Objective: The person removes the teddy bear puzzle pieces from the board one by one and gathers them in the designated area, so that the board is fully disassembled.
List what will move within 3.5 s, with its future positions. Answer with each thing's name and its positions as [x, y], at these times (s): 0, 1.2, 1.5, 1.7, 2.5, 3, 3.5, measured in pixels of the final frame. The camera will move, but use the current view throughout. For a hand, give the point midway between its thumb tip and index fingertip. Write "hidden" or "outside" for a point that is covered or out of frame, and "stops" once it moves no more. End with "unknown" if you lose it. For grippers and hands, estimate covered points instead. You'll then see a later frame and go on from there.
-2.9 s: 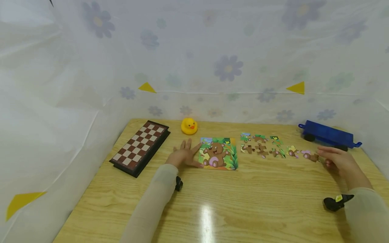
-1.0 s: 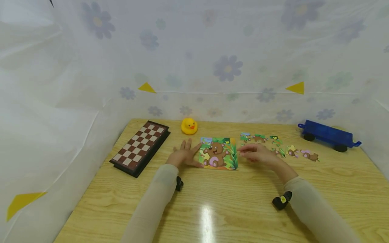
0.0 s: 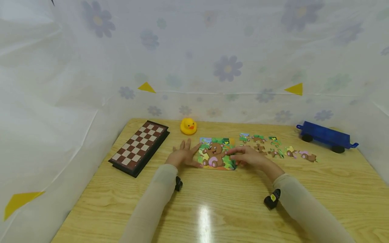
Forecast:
green leafy corner puzzle piece: [230, 165] [230, 163] [230, 162] [230, 162] [262, 164] [268, 165] [269, 166]
right hand: [231, 155] [229, 152] [229, 153] [232, 153] [264, 156] [271, 158] [273, 155]

